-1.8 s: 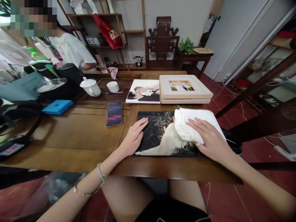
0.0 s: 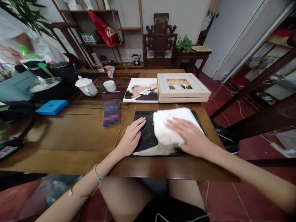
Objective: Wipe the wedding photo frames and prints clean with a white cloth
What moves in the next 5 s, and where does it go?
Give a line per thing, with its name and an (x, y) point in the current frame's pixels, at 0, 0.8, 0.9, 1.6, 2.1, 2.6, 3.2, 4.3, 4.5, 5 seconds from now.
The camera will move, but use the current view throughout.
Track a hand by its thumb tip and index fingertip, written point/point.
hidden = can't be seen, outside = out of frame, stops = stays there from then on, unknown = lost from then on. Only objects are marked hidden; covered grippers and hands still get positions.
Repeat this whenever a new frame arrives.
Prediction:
white cloth: (175, 126) (170, 122) (171, 113) (178, 114) (172, 153) (183, 129) (193, 115) (160, 152) (171, 126) (158, 115)
right hand: (182, 142)/(166, 125) (170, 135)/(161, 120) (168, 124)/(162, 112) (178, 126)/(169, 113) (179, 175)/(159, 153) (185, 145)/(171, 127) (191, 126)/(184, 113) (157, 171)/(152, 156) (161, 124)/(159, 118) (146, 112)/(148, 113)

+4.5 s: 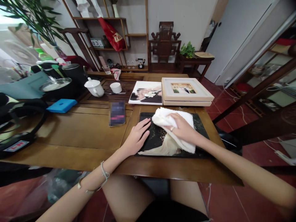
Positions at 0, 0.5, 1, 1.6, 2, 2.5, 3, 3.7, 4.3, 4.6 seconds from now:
white cloth: (175, 127) (162, 117) (180, 117) (172, 119) (175, 151) (169, 116) (173, 151) (174, 151) (182, 121) (175, 152)
right hand: (165, 125)/(163, 120) (152, 113)/(153, 114) (173, 124)/(167, 113) (172, 131)/(160, 117) (177, 174)/(158, 146) (167, 127)/(158, 113) (178, 173)/(158, 147) (176, 172)/(158, 145) (178, 133)/(168, 117) (185, 173)/(160, 149)

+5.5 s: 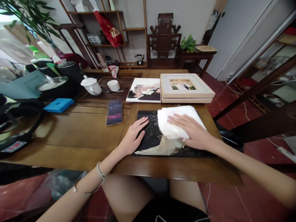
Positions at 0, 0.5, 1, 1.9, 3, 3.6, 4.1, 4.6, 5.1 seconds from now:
white cloth: (179, 123) (179, 145) (189, 112) (194, 115) (194, 130) (191, 114) (173, 138) (168, 136) (173, 128)
right hand: (183, 149)/(163, 132) (188, 165)/(165, 143) (185, 123)/(177, 110) (190, 125)/(181, 111) (195, 147)/(178, 128) (188, 124)/(179, 112) (179, 156)/(159, 136) (159, 154)/(155, 131) (161, 124)/(164, 123)

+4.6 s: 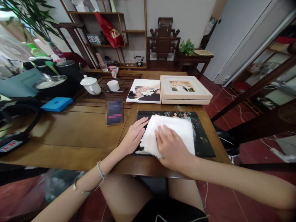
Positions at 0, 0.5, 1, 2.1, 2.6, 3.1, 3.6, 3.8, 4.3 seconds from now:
white cloth: (168, 136) (173, 128) (152, 115) (179, 117) (176, 125) (197, 132) (158, 140) (174, 155) (182, 149)
left hand: (145, 129)/(151, 122) (146, 130)/(151, 122) (146, 131)/(150, 122) (143, 130)/(151, 122) (143, 130)/(151, 122) (142, 129)/(148, 119) (132, 120)/(134, 116) (137, 121)/(134, 116) (138, 129)/(133, 120)
right hand: (159, 154)/(156, 131) (161, 124)/(164, 123) (141, 111)/(146, 112) (176, 128)/(167, 115) (178, 140)/(165, 124) (194, 146)/(184, 129) (165, 159)/(144, 144) (187, 170)/(164, 158) (182, 165)/(168, 147)

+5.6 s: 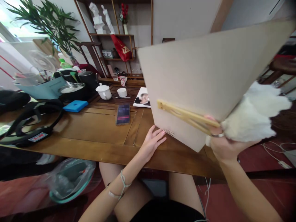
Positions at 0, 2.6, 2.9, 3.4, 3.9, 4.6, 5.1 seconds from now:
white cloth: (254, 114) (205, 138) (205, 138) (199, 119) (193, 129) (191, 133) (188, 118)
dark wedding photo board with white back and stand: (197, 89) (171, 133) stops
left hand: (163, 131)/(156, 123) (150, 130)/(147, 122) (152, 131)/(154, 122) (153, 131)/(153, 120) stops
right hand: (205, 116)/(221, 103) (215, 134)/(211, 128) (215, 135)/(211, 128) (206, 130)/(201, 121) (197, 143)/(182, 129) (197, 147)/(179, 133) (191, 129)/(179, 118)

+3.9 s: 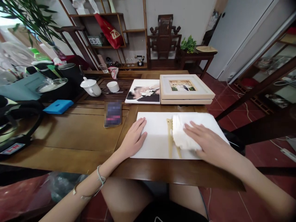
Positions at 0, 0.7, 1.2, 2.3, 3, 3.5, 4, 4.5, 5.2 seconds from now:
white cloth: (197, 131) (194, 137) (190, 116) (181, 163) (173, 151) (169, 121) (160, 149) (149, 117) (161, 161)
left hand: (146, 132)/(148, 121) (147, 133)/(149, 121) (147, 133)/(149, 121) (147, 133)/(149, 121) (146, 133)/(148, 121) (143, 130)/(149, 121) (142, 130)/(148, 122) stops
right hand: (201, 148)/(182, 131) (202, 154)/(180, 137) (193, 130)/(179, 116) (190, 184)/(163, 156) (179, 169)/(156, 146) (165, 137)/(157, 120) (155, 166)/(149, 144) (140, 117)/(141, 114) (152, 179)/(145, 154)

